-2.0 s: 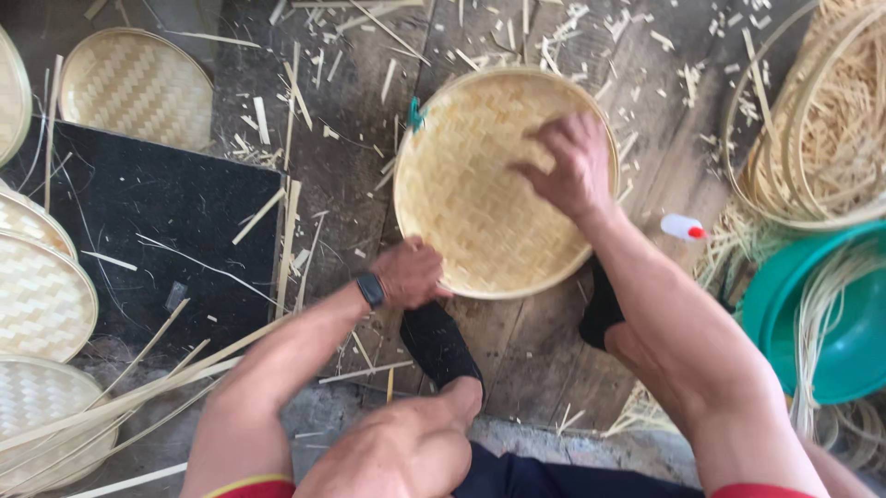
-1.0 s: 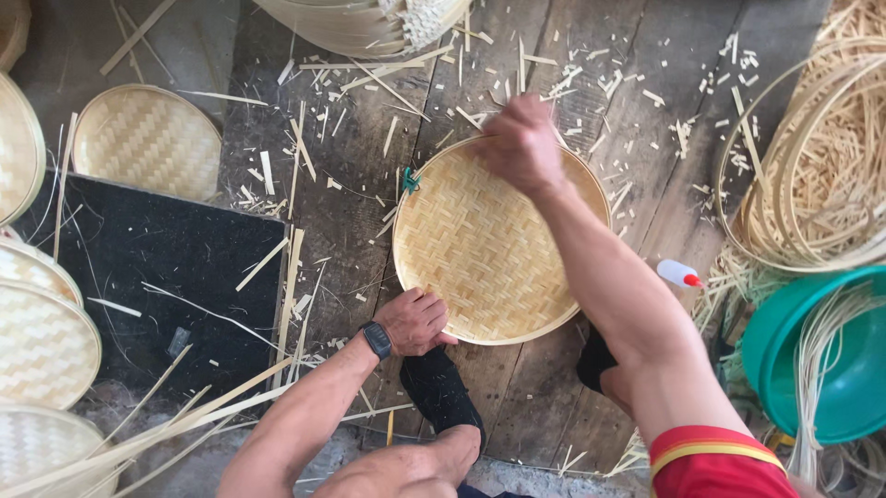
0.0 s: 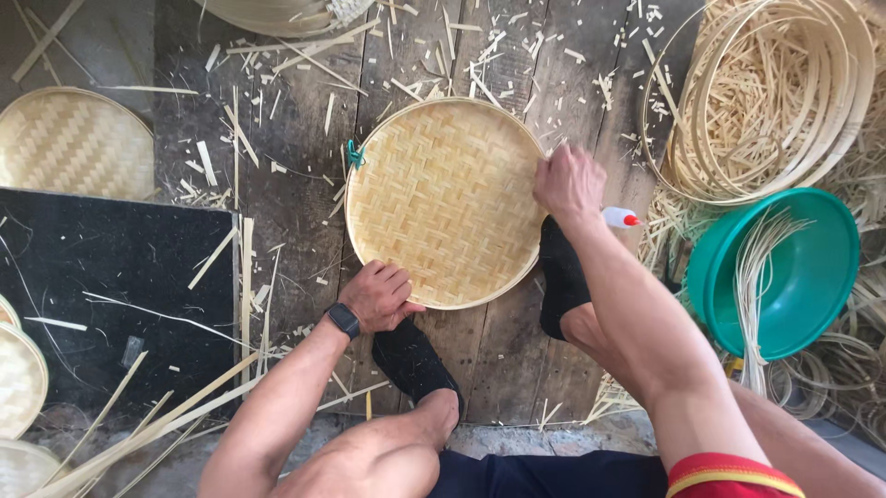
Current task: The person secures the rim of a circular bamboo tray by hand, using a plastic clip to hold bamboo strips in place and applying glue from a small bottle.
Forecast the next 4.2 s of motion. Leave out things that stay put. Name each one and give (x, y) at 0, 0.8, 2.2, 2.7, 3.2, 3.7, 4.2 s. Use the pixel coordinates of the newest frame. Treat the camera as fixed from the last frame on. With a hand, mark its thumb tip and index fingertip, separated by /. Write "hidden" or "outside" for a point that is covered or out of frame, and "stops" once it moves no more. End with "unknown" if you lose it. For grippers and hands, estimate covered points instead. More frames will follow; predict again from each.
round woven bamboo tray: (447, 203) (443, 181) (451, 189) (454, 189) (455, 190) (447, 180) (447, 178)
left hand: (422, 307)/(399, 295) (433, 302)/(416, 295) (410, 298)/(390, 287) (411, 301)/(397, 283) (407, 294)/(392, 281) (400, 292)/(389, 284) (401, 286)/(390, 285)
right hand: (543, 161)/(557, 160) (471, 296)/(472, 288) (335, 158)/(339, 146) (370, 200)/(370, 152) (421, 302)/(425, 298) (440, 301)/(433, 296) (437, 294)/(440, 280)

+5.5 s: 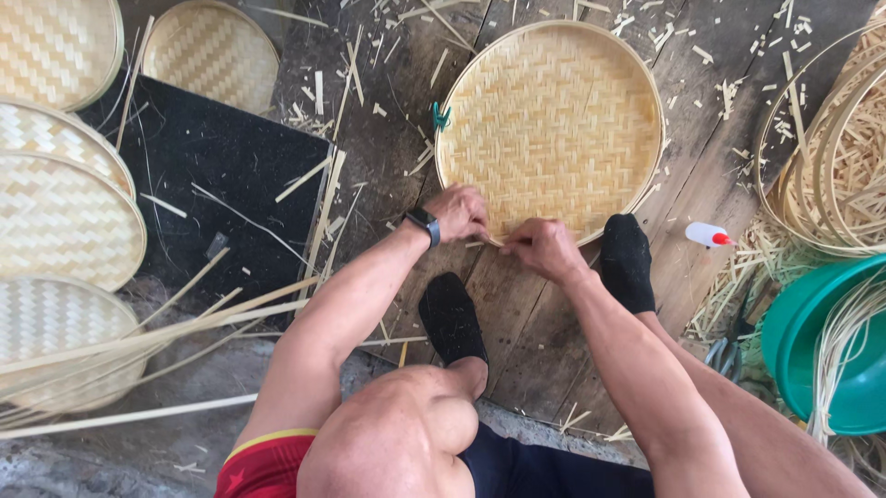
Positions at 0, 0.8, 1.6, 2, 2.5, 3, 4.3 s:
round woven bamboo tray: (550, 136) (546, 135) (548, 131) (542, 131) (591, 168) (533, 121) (517, 164)
left hand: (489, 239)/(481, 231) (475, 226)/(469, 223) (461, 179)/(443, 178) (459, 180)/(454, 182) (425, 206)/(409, 173) (514, 252)/(517, 174) (517, 276)/(506, 272)
right hand: (508, 250)/(510, 242) (497, 241)/(497, 234) (582, 212)/(587, 211) (734, 250)/(741, 241) (762, 322)/(768, 310) (536, 204)/(548, 202) (549, 221)/(567, 226)

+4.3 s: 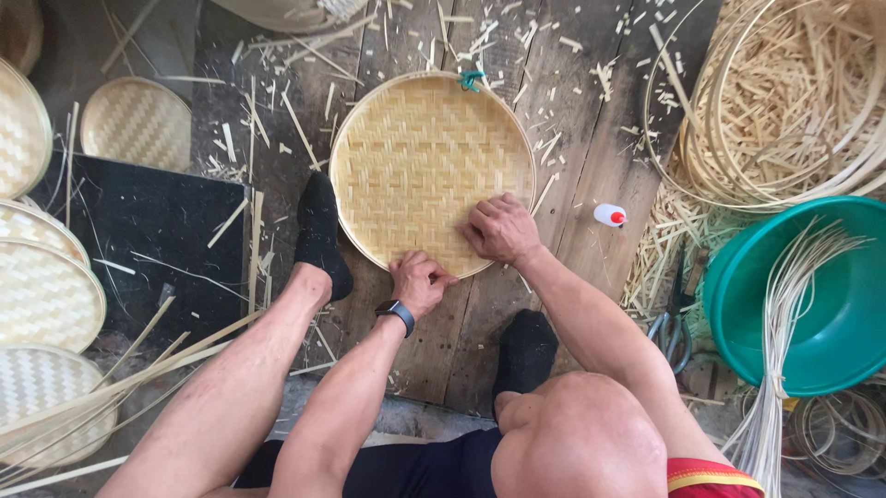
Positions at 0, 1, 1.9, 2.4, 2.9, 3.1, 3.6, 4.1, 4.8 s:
round woven bamboo tray: (432, 177) (420, 178) (406, 182) (420, 181) (424, 177) (426, 178) (519, 175) (441, 175) (422, 172)
green plastic clip: (471, 80) (520, 203) (560, 194) stops
small glue bottle with red cap: (609, 216) (609, 216) (609, 216) (609, 216) (599, 222) (543, 235) (520, 237) (607, 208) (631, 189)
left hand: (456, 283)/(445, 281) (437, 291)/(434, 271) (464, 271)/(453, 273) (367, 206)/(329, 184) (328, 179)/(316, 158) (348, 184)/(328, 149) (493, 244)/(469, 194) (373, 149)/(358, 114) (481, 261)/(488, 233)
right hand: (463, 229)/(481, 230) (521, 222)/(516, 193) (448, 222)/(462, 219) (588, 244)/(610, 247) (582, 224)/(601, 205) (538, 243)/(552, 218) (516, 244)/(520, 223) (598, 213)/(622, 203) (596, 222)/(616, 217)

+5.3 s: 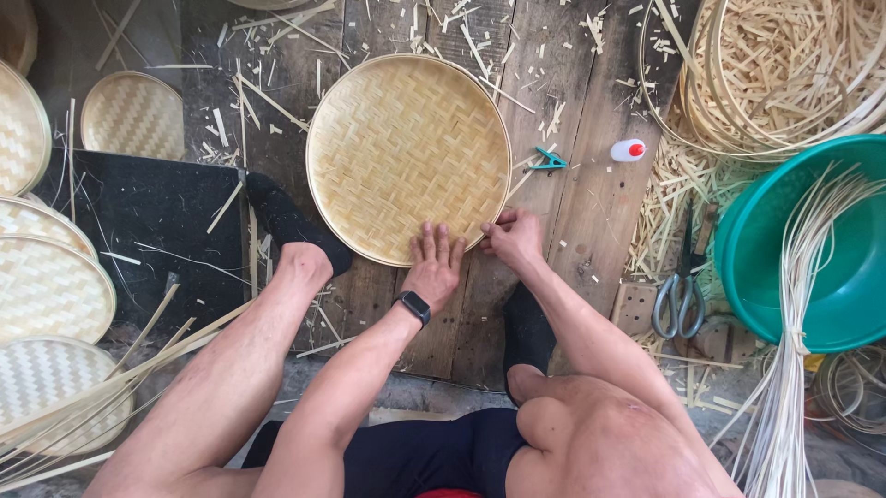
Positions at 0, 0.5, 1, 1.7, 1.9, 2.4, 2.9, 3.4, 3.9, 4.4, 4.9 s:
round woven bamboo tray: (408, 160) (427, 146) (427, 154) (450, 193) (460, 209) (739, 96) hidden hidden hidden hidden hidden
round woven bamboo tray: hidden hidden hidden hidden hidden hidden hidden outside outside outside (443, 164)
curved bamboo rim strip: hidden hidden hidden hidden hidden hidden (854, 34) (854, 34) (854, 34) (854, 34) (673, 93)
left hand: (446, 266)/(461, 234) (421, 267)/(431, 238) (464, 258)/(477, 237) (351, 192)/(342, 181) (353, 195)/(357, 186) (354, 158)/(357, 152) (325, 145)/(330, 142) outside outside outside (357, 214)/(334, 183)
right hand: (485, 222)/(498, 220) (520, 207)/(532, 202) (506, 208)/(515, 208) (538, 207)/(551, 200) (564, 205)/(561, 203) outside outside (550, 318)/(544, 307) (524, 319)/(519, 312) (735, 144)/(720, 160) (799, 145)/(799, 128)

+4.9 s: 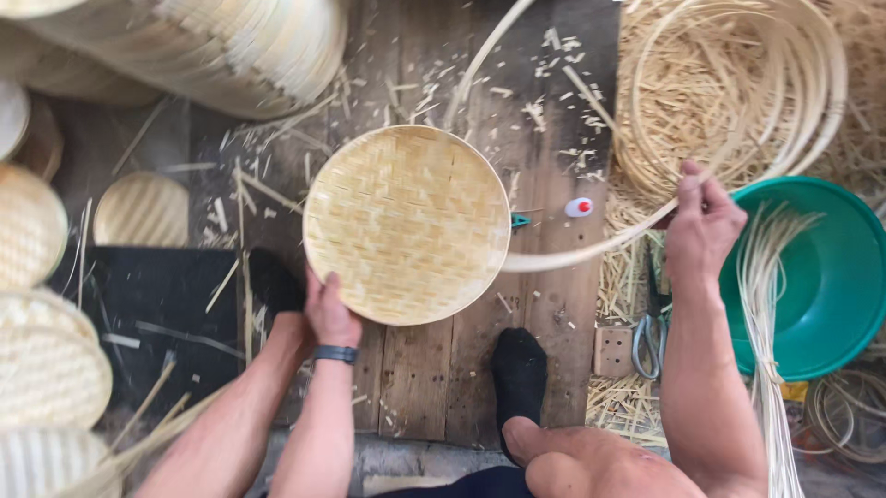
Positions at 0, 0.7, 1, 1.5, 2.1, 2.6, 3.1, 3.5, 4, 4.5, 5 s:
green plastic clip: (519, 220) (519, 220) (519, 220) (509, 202) (493, 175) (376, 145) (261, 199) stops
round woven bamboo tray: (407, 224) (416, 259) (423, 260) (427, 262) (422, 258) (421, 259) (423, 242) (418, 241) (416, 225) (408, 221) (407, 216)
curved bamboo rim strip: (581, 152) (417, 262) (420, 260) (425, 260) (419, 257) (415, 257) (408, 236) (409, 240) (406, 227) (394, 223) (392, 218)
left hand: (336, 273)/(315, 249) (330, 207)/(305, 179) (396, 182)/(404, 155) (394, 173)/(398, 169) (379, 176)/(389, 172) (375, 172)/(377, 160) (386, 256)/(377, 235) (378, 337)/(368, 323) (381, 331)/(366, 320) (381, 330)/(369, 316) (384, 318)/(370, 318)
right hand: (682, 181)/(680, 169) (507, 237)/(506, 226) (508, 240)/(508, 227) (510, 229)/(501, 213) (501, 196)/(509, 177) (400, 164)/(406, 149) (459, 331)/(454, 310) (453, 327)/(460, 317) (456, 315)/(462, 303) (466, 303)/(450, 298) (435, 310)/(436, 304)

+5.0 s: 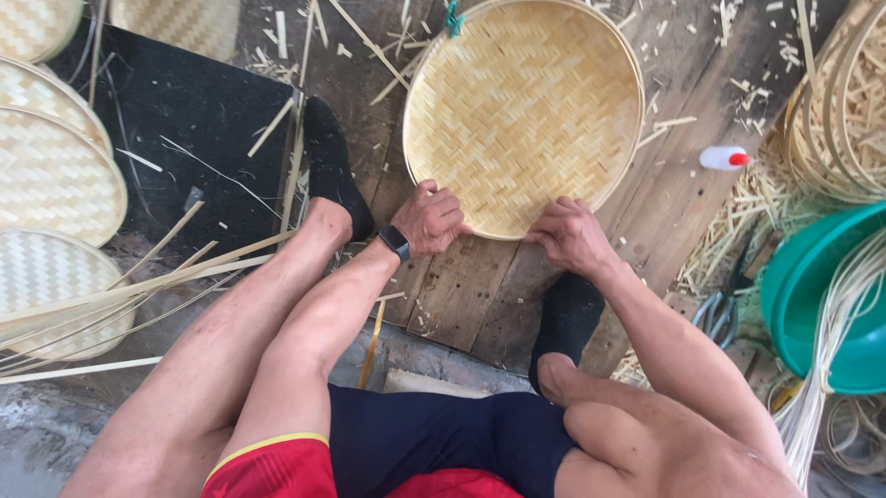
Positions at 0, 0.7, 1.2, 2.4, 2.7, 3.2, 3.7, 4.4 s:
round woven bamboo tray: (523, 118) (526, 131) (528, 139) (522, 159) (531, 157) (542, 137) (542, 113) (549, 120)
curved bamboo rim strip: (523, 118) (526, 131) (528, 139) (522, 159) (531, 157) (542, 137) (542, 113) (549, 120)
left hand: (469, 230)/(453, 225) (475, 247)/(462, 227) (484, 251)/(466, 228) (482, 260)/(466, 241) (485, 258)/(471, 237) (494, 240)/(481, 215) (501, 218)/(484, 194) (499, 219)/(479, 201)
right hand: (531, 239)/(533, 232) (556, 248)/(553, 246) (622, 170)/(628, 125) (562, 60)/(595, 36) (535, 39)/(568, 37) (651, 46)/(668, 59) (667, 64)/(684, 62) (531, 225)/(540, 217)

